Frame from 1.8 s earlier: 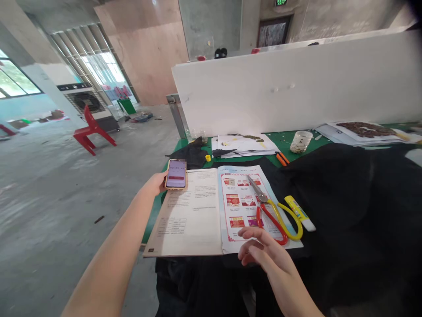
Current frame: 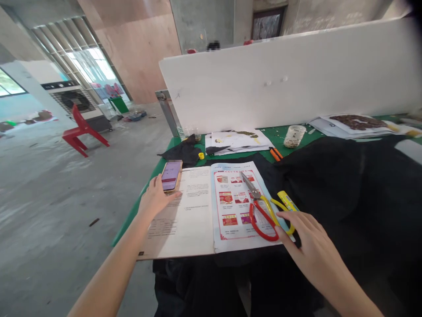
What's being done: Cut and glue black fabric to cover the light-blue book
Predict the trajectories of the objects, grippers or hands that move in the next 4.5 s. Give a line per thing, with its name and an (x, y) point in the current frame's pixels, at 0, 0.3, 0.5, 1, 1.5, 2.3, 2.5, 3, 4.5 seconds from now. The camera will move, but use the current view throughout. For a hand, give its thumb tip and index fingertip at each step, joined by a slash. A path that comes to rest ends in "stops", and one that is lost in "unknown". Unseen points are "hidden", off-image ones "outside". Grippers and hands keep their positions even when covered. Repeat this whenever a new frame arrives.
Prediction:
red and yellow scissors: (262, 207) (264, 209) (263, 207) (272, 195) (270, 140) (256, 144) stops
large black fabric sheet: (336, 203) (336, 203) (336, 203) (336, 203) (336, 203) (336, 203) (321, 208) (326, 185) (354, 200)
left hand: (180, 191)/(161, 174) (177, 189)/(157, 175) (199, 193)/(191, 176) (231, 185)/(226, 175) (232, 185)/(228, 174) (231, 184)/(226, 174) (232, 185)/(226, 174) (231, 185)/(226, 174) (246, 177)/(242, 166)
right hand: (279, 231)/(277, 219) (273, 218)/(276, 210) (268, 214)/(276, 214) (278, 203)/(286, 202) (273, 144)/(278, 137) (237, 149)/(236, 148) (226, 165)/(228, 155) (237, 171)/(227, 167) (249, 176)/(247, 167)

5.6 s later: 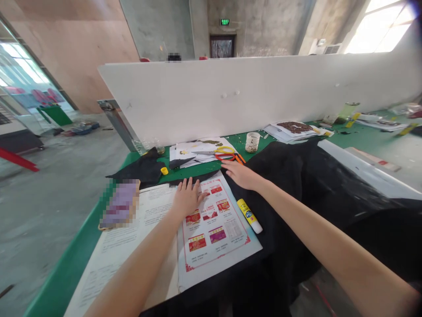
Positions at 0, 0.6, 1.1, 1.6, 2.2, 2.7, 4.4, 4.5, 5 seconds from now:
red and yellow scissors: (220, 153) (220, 153) (220, 153) (220, 153) (220, 153) (220, 153) (218, 151) (220, 150) (237, 139)
yellow and white glue stick: (249, 216) (249, 216) (244, 210) (215, 141) hidden hidden (209, 160) stops
right hand: (228, 172)/(221, 166) (261, 208)/(266, 205) (244, 217)/(251, 215) (214, 148)/(216, 142) (203, 163)/(202, 167) (208, 162)/(207, 167) (225, 153)/(223, 150) (228, 151)/(225, 148) (235, 143)/(242, 137)

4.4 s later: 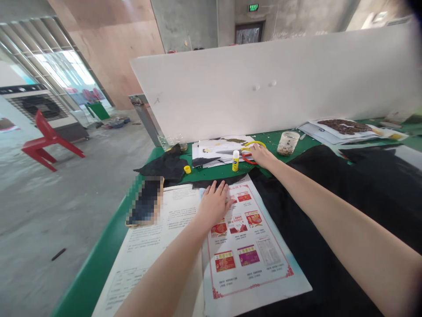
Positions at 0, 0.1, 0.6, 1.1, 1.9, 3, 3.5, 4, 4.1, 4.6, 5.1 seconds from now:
red and yellow scissors: (247, 151) (250, 151) (275, 139) (258, 163) (269, 224) (252, 216) (237, 217) (230, 219) (228, 219) (224, 217) (222, 216)
large black fabric sheet: (333, 233) (333, 233) (333, 233) (333, 233) (358, 235) (360, 221) (354, 216) (347, 217) (348, 217) (347, 218) (344, 220)
left hand: (233, 200)/(228, 185) (233, 200)/(228, 185) (234, 201)/(230, 186) (233, 202)/(230, 187) (216, 191)/(217, 186) (197, 184)/(200, 184) (193, 182)/(198, 182) (193, 187)/(196, 189) stops
right hand: (254, 154)/(251, 151) (258, 152)/(255, 149) (272, 144)/(280, 137) (252, 175)/(259, 169) (265, 225)/(277, 222) (237, 201)/(249, 227) (228, 197)/(240, 225) unknown

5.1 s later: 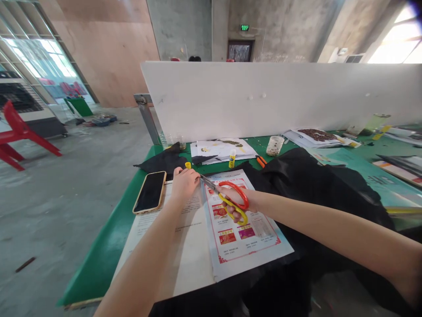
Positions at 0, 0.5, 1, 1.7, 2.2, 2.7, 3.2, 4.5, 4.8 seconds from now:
red and yellow scissors: (227, 195) (227, 196) (228, 197) (229, 191) (228, 195) (239, 204) (250, 215) (251, 222) (251, 222)
large black fabric sheet: (313, 194) (317, 197) (316, 195) (314, 193) (319, 246) (321, 246) (308, 277) stops

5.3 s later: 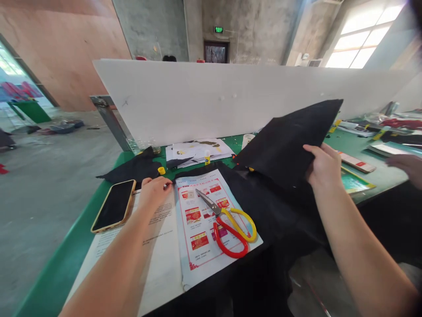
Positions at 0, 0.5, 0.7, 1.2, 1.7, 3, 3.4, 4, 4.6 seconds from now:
book covered in black fabric: (290, 144) (264, 209) (261, 206) (254, 203) hidden (276, 196) (271, 195) (255, 203) (255, 207)
right hand: (305, 147)/(303, 138) (281, 183)/(279, 182) (275, 191)/(275, 175) (260, 251)/(247, 228) unknown

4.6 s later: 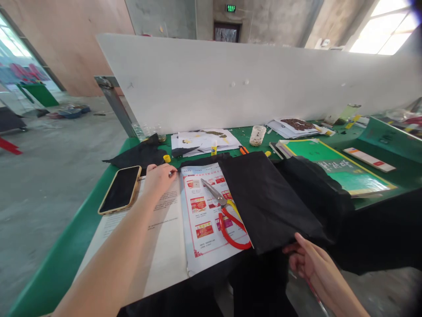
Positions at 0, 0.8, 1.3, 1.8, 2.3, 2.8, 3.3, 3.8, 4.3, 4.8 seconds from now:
large black fabric sheet: (270, 262) (270, 262) (270, 262) (270, 262) (270, 262) (270, 262) (289, 202) (286, 200) (285, 192) (277, 188)
book covered in black fabric: (269, 201) (270, 205) (296, 225) (348, 164) (321, 166) stops
right hand: (294, 236)/(290, 248) (295, 240)/(310, 266) (319, 251)/(318, 241) (362, 190)/(364, 190) (346, 184)/(349, 188) unknown

